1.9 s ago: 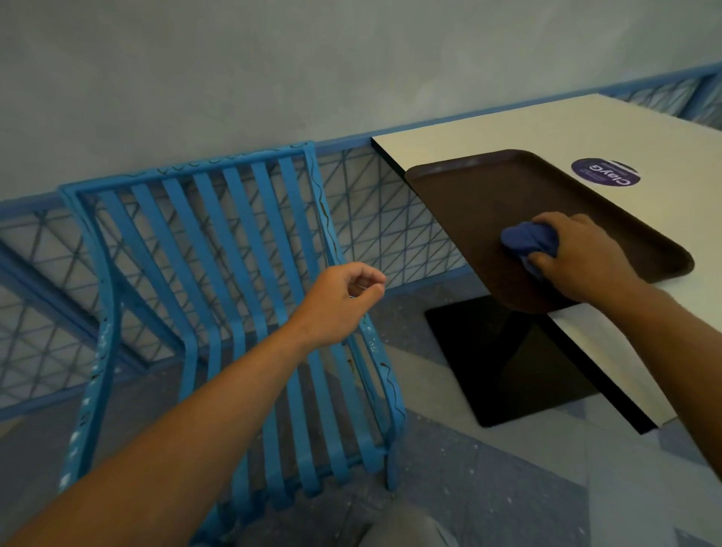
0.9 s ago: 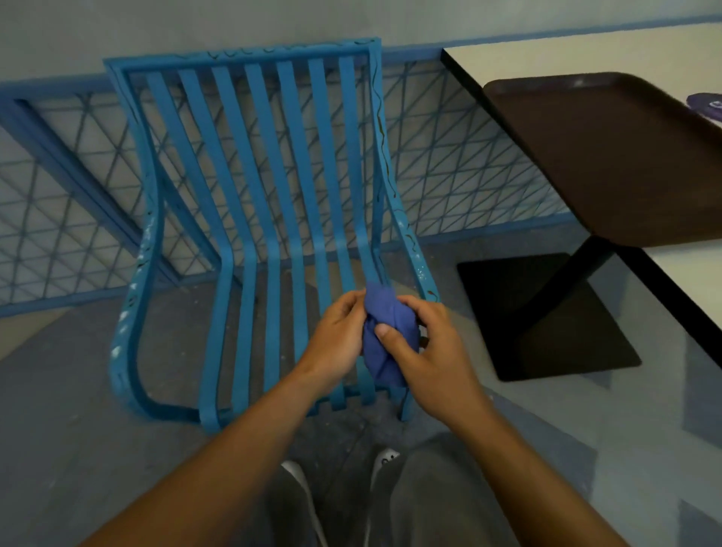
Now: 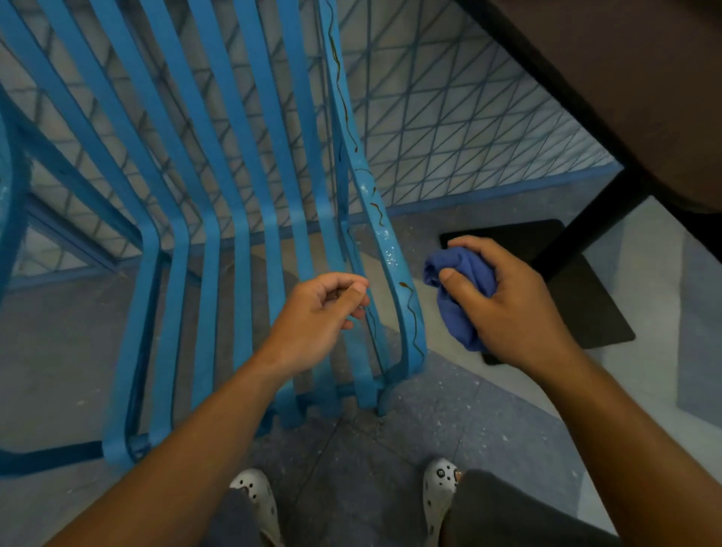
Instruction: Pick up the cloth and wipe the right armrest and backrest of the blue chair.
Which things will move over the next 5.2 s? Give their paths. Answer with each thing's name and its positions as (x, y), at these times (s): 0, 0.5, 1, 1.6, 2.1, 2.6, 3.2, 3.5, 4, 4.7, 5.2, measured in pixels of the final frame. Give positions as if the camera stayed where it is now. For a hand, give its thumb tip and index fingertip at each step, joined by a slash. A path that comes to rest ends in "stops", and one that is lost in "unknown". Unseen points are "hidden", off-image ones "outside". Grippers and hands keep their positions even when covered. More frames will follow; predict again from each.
blue cloth: (460, 291) (429, 309) (424, 309) (417, 304) (420, 301) (424, 286) (436, 271) (419, 261) (424, 252) (401, 232) (416, 237)
left hand: (359, 282)/(369, 282) (368, 276)/(376, 274) (378, 265)/(383, 262) (379, 262)/(378, 258) (370, 249)/(379, 254) (375, 241)/(377, 246) (368, 239)/(368, 230) (362, 248)/(368, 220) (350, 268)/(367, 223) (351, 258)/(353, 216) (353, 260)/(356, 220)
right hand: (447, 272)/(447, 245) (417, 288)/(415, 273) (405, 292)/(411, 289) (394, 286)/(396, 281) (399, 278)/(402, 278) (405, 258)/(408, 260) (421, 241)/(425, 242) (404, 237)/(409, 228) (411, 233)/(412, 226) (379, 221)/(394, 226) (401, 208)/(417, 223)

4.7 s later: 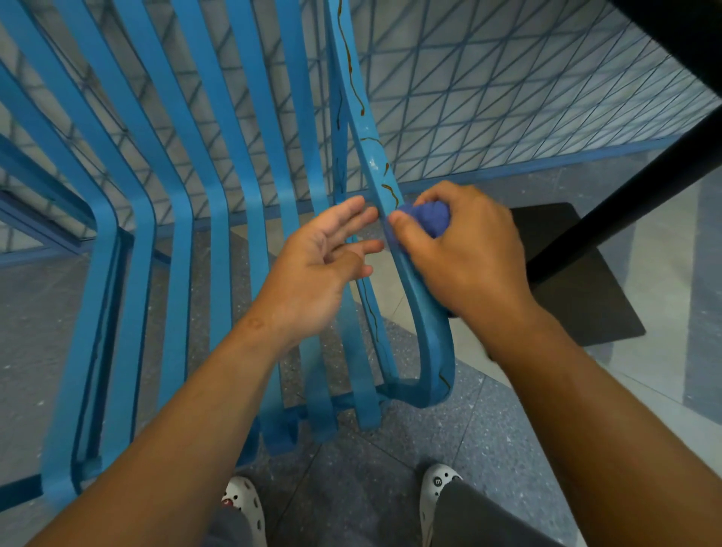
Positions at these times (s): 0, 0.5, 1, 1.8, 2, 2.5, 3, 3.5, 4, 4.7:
blue cloth: (426, 226) (444, 230) (455, 239) (436, 212) (434, 236) (429, 230) (435, 259) (430, 242) (453, 303) (437, 202)
left hand: (356, 255)/(359, 200) (359, 259)/(363, 205) (362, 259)/(365, 206) (352, 242)/(360, 191) (352, 250)/(361, 194) (362, 239)/(364, 191) (366, 243)/(367, 201) (359, 243)/(366, 202) (373, 238)/(366, 200) (362, 242)/(373, 189)
right hand: (396, 209)/(415, 215) (423, 192)/(442, 211) (436, 195)/(453, 216) (415, 170)/(435, 192) (402, 202)/(432, 225) (396, 219)/(418, 236) (403, 255)/(417, 253) (396, 232)/(414, 234) (412, 296)/(428, 290) (423, 165)/(424, 170)

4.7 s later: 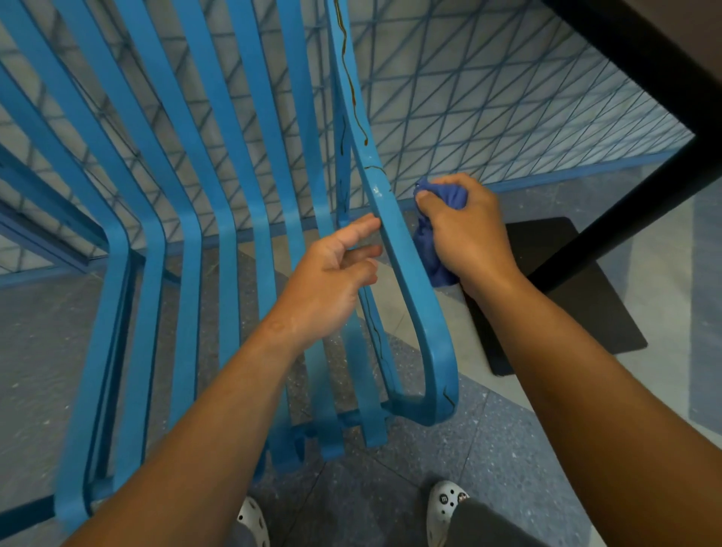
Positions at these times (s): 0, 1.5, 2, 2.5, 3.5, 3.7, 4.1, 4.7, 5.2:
blue cloth: (438, 226) (416, 195) (407, 178) (402, 188) (421, 206) (408, 203) (394, 181) (478, 369) (527, 410)
left hand: (367, 265)/(377, 214) (405, 267)/(402, 268) (393, 259)/(395, 267) (398, 259)/(384, 241) (396, 266)/(385, 244) (389, 268)/(387, 247) (380, 261)/(388, 249) (408, 308)/(421, 323) (421, 348)/(430, 360)
right hand: (424, 192)/(425, 196) (402, 169)/(410, 173) (388, 153)/(401, 162) (374, 179)/(392, 184) (383, 190)/(382, 189) (370, 189)/(371, 184) (370, 171)/(370, 166) (442, 370)/(442, 350) (492, 382)/(493, 371)

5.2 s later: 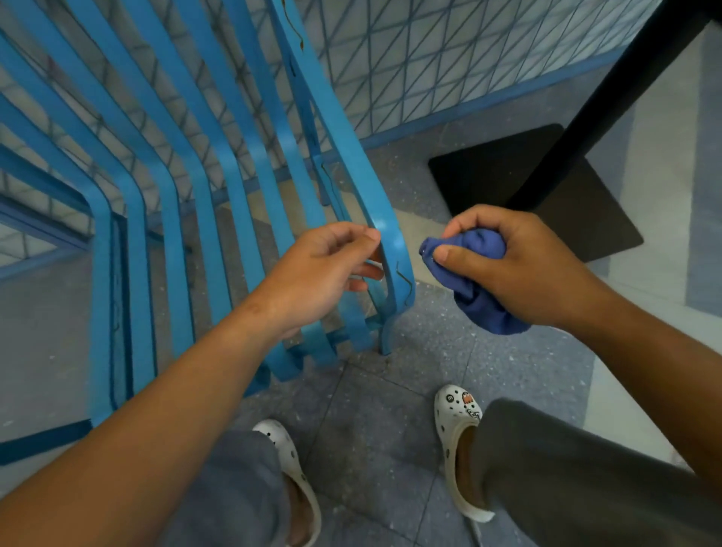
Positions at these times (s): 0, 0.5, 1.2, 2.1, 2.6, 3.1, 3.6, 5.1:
blue cloth: (472, 271) (429, 269) (456, 272) (418, 245) (457, 281) (441, 308) (426, 312) (427, 315)
left hand: (372, 233)/(383, 246) (372, 224)/(386, 245) (371, 229)/(382, 241) (357, 213)/(374, 236) (397, 271)/(382, 278) (399, 271)/(384, 281) (402, 270)/(393, 293) (399, 300)/(386, 297)
right hand: (437, 252)/(440, 243) (396, 264)/(407, 256) (427, 280)/(431, 267) (392, 232)/(404, 224) (430, 281)/(435, 270) (415, 312)/(425, 299) (401, 313)/(419, 300) (397, 323)/(413, 307)

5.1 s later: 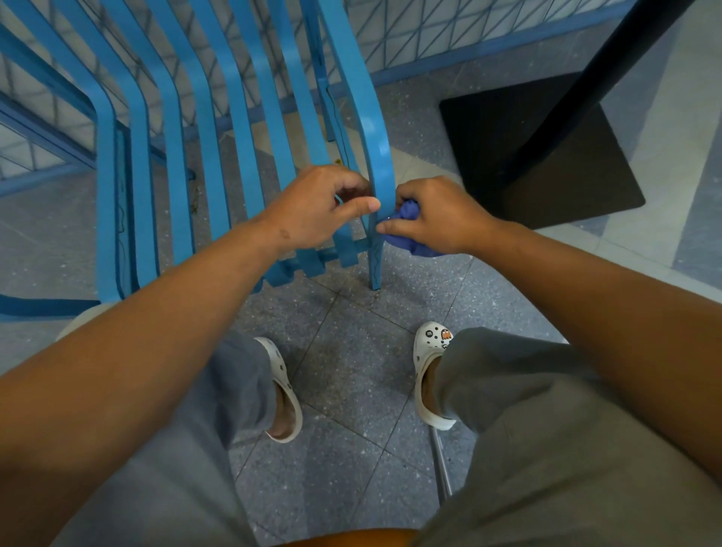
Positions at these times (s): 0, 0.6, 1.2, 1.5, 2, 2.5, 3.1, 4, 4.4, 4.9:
blue cloth: (407, 226) (410, 213) (409, 186) (414, 193) (408, 219) (410, 230) (403, 235) (398, 238) (405, 244) (405, 272)
left hand: (380, 201)/(370, 202) (376, 177)/(369, 186) (366, 156)/(360, 181) (378, 167)/(364, 191) (389, 176)/(366, 203) (393, 213)/(379, 205) (389, 221)/(374, 206) (387, 214)/(385, 201) (370, 232)/(369, 207) (356, 259)/(353, 222)
right hand: (378, 229)/(396, 219) (378, 214)/(401, 205) (376, 186)/(395, 174) (379, 198)/(395, 182) (382, 231)/(389, 214) (387, 229)/(397, 223) (380, 234)/(392, 229) (378, 236)/(392, 232) (384, 236)/(391, 233) (395, 256)/(402, 256)

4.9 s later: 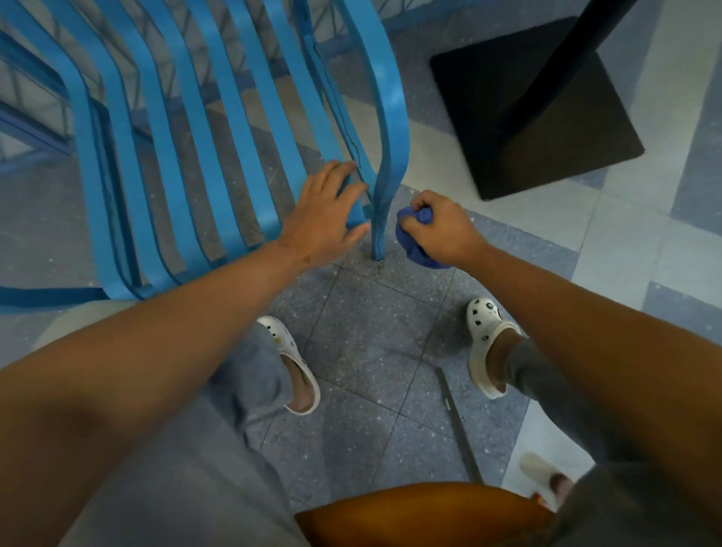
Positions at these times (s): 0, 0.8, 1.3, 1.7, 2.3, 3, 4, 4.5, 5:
blue cloth: (416, 235) (401, 209) (402, 209) (396, 219) (390, 224) (392, 216) (415, 234) (398, 227) (391, 220)
left hand: (366, 225)/(360, 186) (370, 233)/(360, 190) (377, 228)/(358, 190) (377, 211)/(352, 198) (381, 210)/(353, 196) (373, 209)/(351, 197) (380, 219)/(344, 202) (393, 206)/(362, 203) (390, 200)/(363, 197)
right hand: (405, 219)/(412, 218) (390, 201)/(406, 194) (391, 205)/(402, 199) (387, 219)/(398, 215) (380, 221)/(391, 216) (380, 216)/(390, 207) (409, 229)/(412, 227) (388, 223)/(394, 215) (386, 224)/(390, 220)

